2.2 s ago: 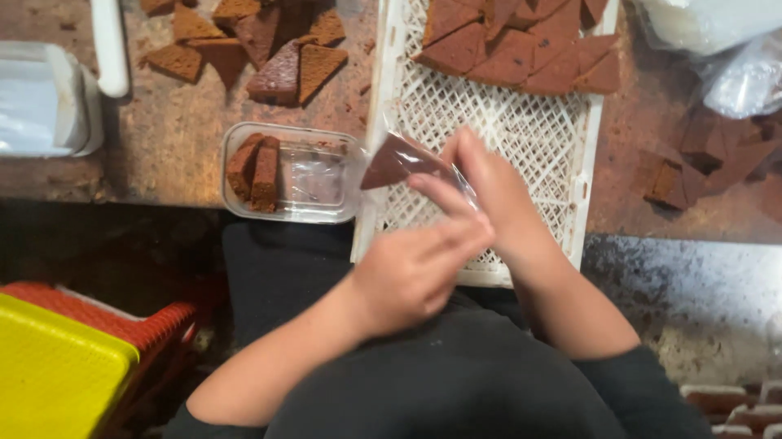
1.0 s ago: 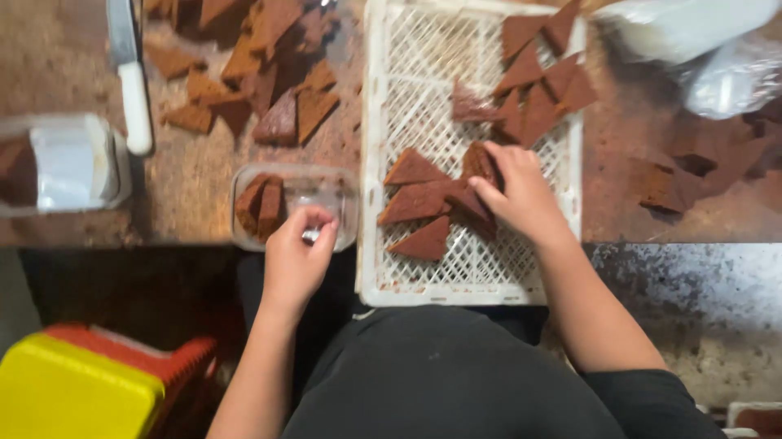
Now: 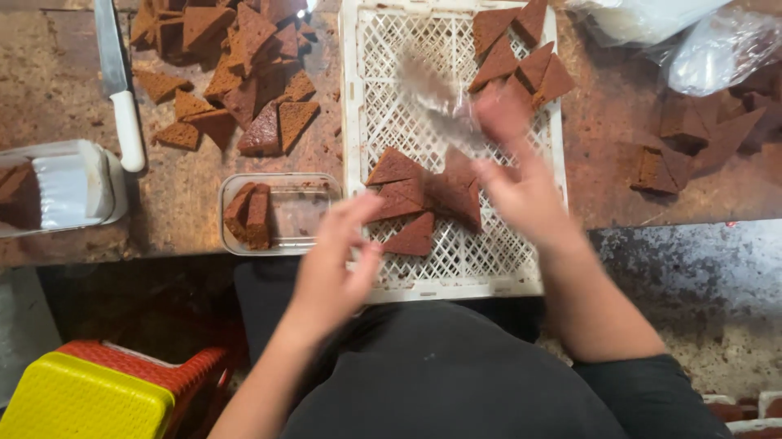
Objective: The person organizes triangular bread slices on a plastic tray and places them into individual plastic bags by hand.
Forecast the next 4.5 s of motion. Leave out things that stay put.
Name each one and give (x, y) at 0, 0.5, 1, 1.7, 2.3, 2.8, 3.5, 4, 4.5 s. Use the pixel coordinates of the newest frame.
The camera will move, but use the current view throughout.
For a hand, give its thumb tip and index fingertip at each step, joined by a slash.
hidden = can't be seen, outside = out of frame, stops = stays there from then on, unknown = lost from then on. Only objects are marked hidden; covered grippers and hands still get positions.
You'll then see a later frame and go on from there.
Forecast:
large wrapped pack of plastic bags: (641, 16) (669, 5) (658, 1) (683, 62) (679, 65) (679, 63) (667, 70) stops
left hand: (374, 249)/(386, 205) (319, 257)/(323, 229) (335, 253)/(338, 228) (324, 255)/(333, 226) (318, 258)/(321, 230) (321, 250)/(323, 223) (322, 248)/(325, 222) (327, 245)/(331, 220) (329, 245)/(333, 220)
right hand: (485, 165)/(472, 121) (620, 22)/(610, 45) (663, 10)/(592, 51) (726, 96)/(719, 97) (703, 101)/(712, 85) (745, 83)/(713, 107) (674, 112)/(672, 114) (677, 104)/(669, 106) (667, 121)/(674, 107)

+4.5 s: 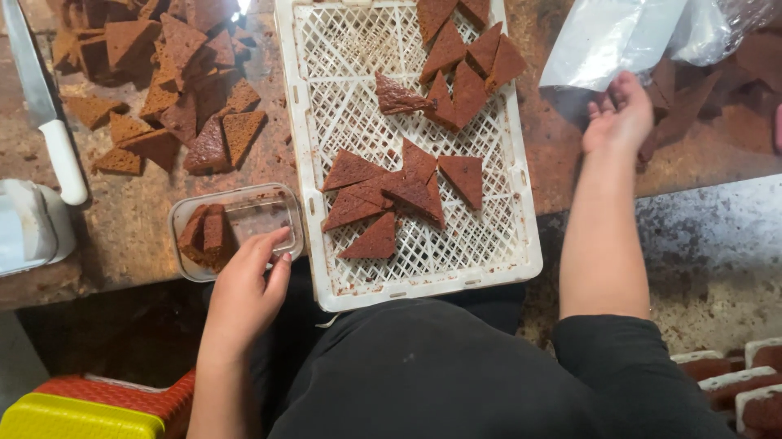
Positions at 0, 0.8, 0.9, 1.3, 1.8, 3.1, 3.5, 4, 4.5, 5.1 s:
large wrapped pack of plastic bags: (613, 39) (614, 36) (626, 28) (578, 85) (385, 147) (415, 141) (415, 140) (413, 139) stops
left hand: (284, 259)/(287, 232) (280, 259)/(283, 233) (273, 260)/(276, 233) (324, 226)/(324, 187) (327, 180)/(295, 140) (365, 144)/(365, 138) (369, 137)/(367, 139) (368, 139)/(365, 138) (365, 140)/(361, 141) (363, 141)/(355, 141)
right hand: (624, 89)/(629, 74) (652, 35)/(635, 37) (678, 5)/(662, 33) (628, 57)/(621, 64) (473, 193)/(453, 170) (468, 167)/(488, 136) (487, 162)/(496, 151) (486, 147)/(488, 142) (490, 160)/(487, 147) (500, 167)/(500, 163)

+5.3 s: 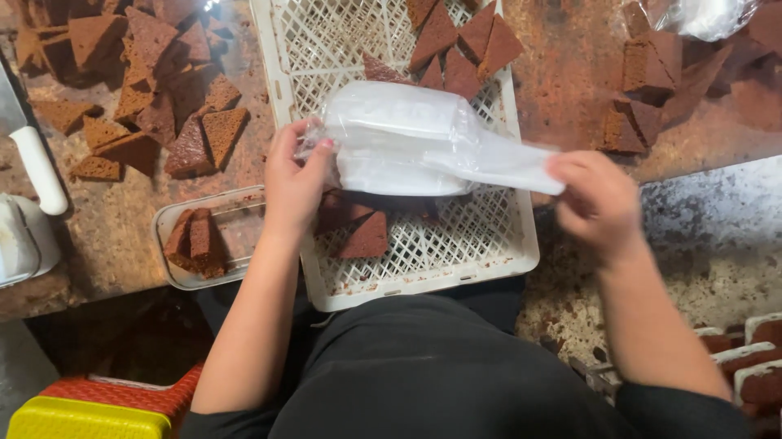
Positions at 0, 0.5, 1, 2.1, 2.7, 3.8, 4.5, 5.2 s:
large wrapped pack of plastic bags: (396, 138) (387, 148) (387, 148) outside (597, 27) stops
thin stack of plastic bags: (501, 162) (557, 188) (310, 220) (288, 300) (350, 287) (720, 103) (707, 69) (625, 124)
left hand: (329, 143)/(319, 127) (391, 238)/(355, 154) (322, 301)/(350, 183) (240, 314)/(332, 250) (318, 283)/(393, 263) (411, 255)/(417, 234) (425, 273)/(424, 267) (422, 283)/(422, 275)
right hand: (556, 188)/(547, 176) (612, 211)/(642, 129) (414, 241)/(414, 211) outside (368, 269)/(345, 242) (628, 153)/(646, 137) (676, 124)/(683, 116) unknown

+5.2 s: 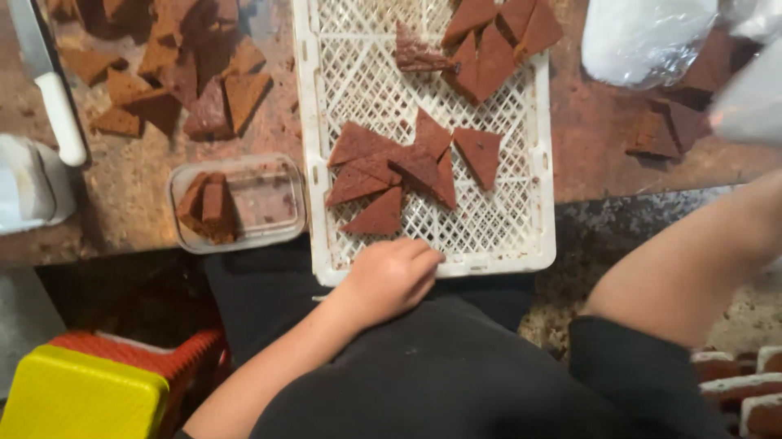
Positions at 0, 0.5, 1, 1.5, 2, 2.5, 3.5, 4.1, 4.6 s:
thin stack of plastic bags: (662, 130) (586, 170) (361, 257) (298, 214) (251, 221) (277, 193) (252, 189) (248, 197) (248, 197)
triangular brown bread slice: (419, 169) (419, 169) (419, 169) (419, 169) (419, 169) (414, 179) (402, 201) (351, 183) hidden
triangular brown bread slice: (430, 132) (430, 132) (430, 132) (430, 132) (430, 132) (430, 132) (430, 132) (430, 132) (373, 172)
small clear plastic bag: hidden hidden hidden hidden hidden hidden hidden (346, 208) (369, 208)
left hand: (432, 274)/(432, 266) (443, 269)/(448, 222) (355, 266)/(389, 230) (311, 252)/(305, 212) (189, 240)/(176, 197) (280, 238)/(279, 209) (265, 207)/(266, 199) (359, 264)/(386, 242) (364, 261)/(375, 251)

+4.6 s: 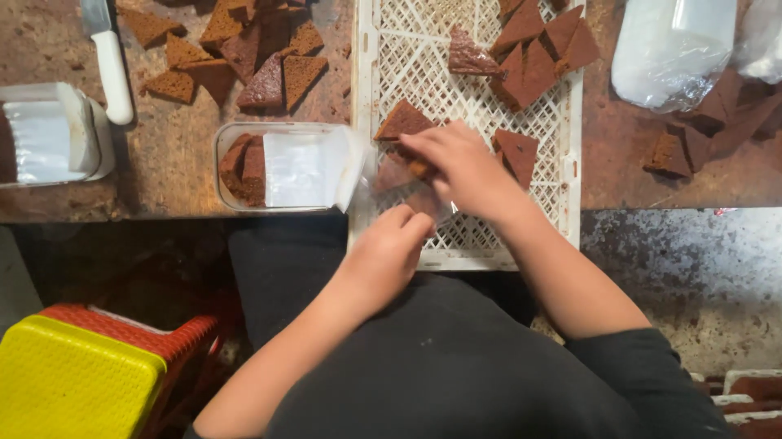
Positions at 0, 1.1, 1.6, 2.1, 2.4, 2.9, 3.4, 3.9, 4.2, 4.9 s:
triangular brown bread slice: (391, 173) (394, 175) (439, 190) (430, 198) (443, 182) (417, 191) hidden hidden hidden hidden
triangular brown bread slice: (422, 201) (422, 201) (422, 201) (422, 201) (422, 201) (425, 220) (429, 237) (417, 188) hidden hidden
small triangular brown bread slice: hidden (502, 177) (502, 177) (502, 177) (502, 177) (502, 177) (502, 177) (502, 177) (502, 177) (405, 203)
left hand: (411, 240)/(425, 231) (344, 179)/(336, 158) (338, 182)/(334, 168) (347, 188)/(336, 172) (327, 178)/(333, 172) (416, 233)/(443, 193) (323, 186)/(326, 175) (405, 225)/(440, 188) (342, 196)/(337, 196) (391, 217)/(422, 172)
right hand: (442, 173)/(412, 143) (422, 233)/(389, 173) (443, 231)/(442, 172) (443, 206)/(445, 182) (458, 190)/(449, 166) (428, 195)/(422, 208) (434, 253)/(411, 206) (449, 200)/(414, 165) (525, 160)/(579, 93) (419, 224)/(399, 203)

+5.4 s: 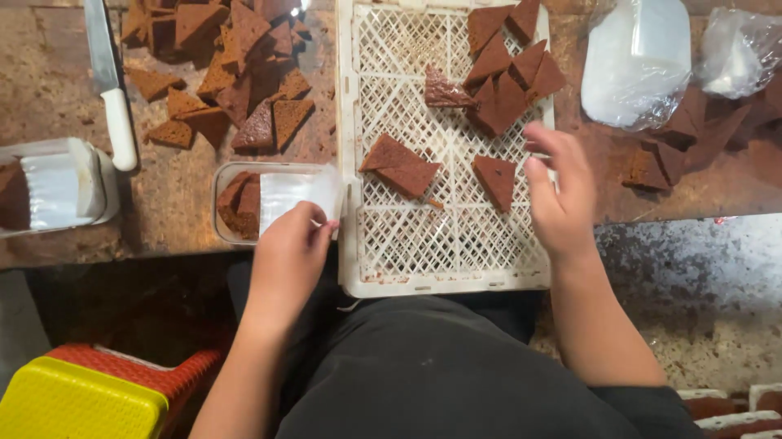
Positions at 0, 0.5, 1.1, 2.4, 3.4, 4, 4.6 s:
triangular brown bread slice: (385, 154) (385, 154) (385, 154) (434, 256) hidden hidden hidden
triangular brown bread slice: (412, 178) (412, 178) (412, 178) (412, 178) (390, 193) hidden hidden
triangular brown bread slice: (496, 179) (452, 194) hidden hidden hidden hidden hidden
glossy triangular bread slice: (444, 90) (444, 90) (444, 90) (444, 90) (444, 90) (418, 134) (480, 94)
left hand: (329, 224)/(322, 222) (347, 222)/(365, 192) (338, 202)/(303, 180) (361, 228)/(372, 208) (376, 254)/(401, 229) (312, 224)/(319, 209) (339, 240)/(349, 205)
right hand: (528, 159)/(529, 124) (446, 216)/(462, 190) (466, 168)/(460, 113) (465, 226)/(433, 203) (426, 211)/(402, 186) (408, 150)/(413, 112) (490, 141)/(465, 107)

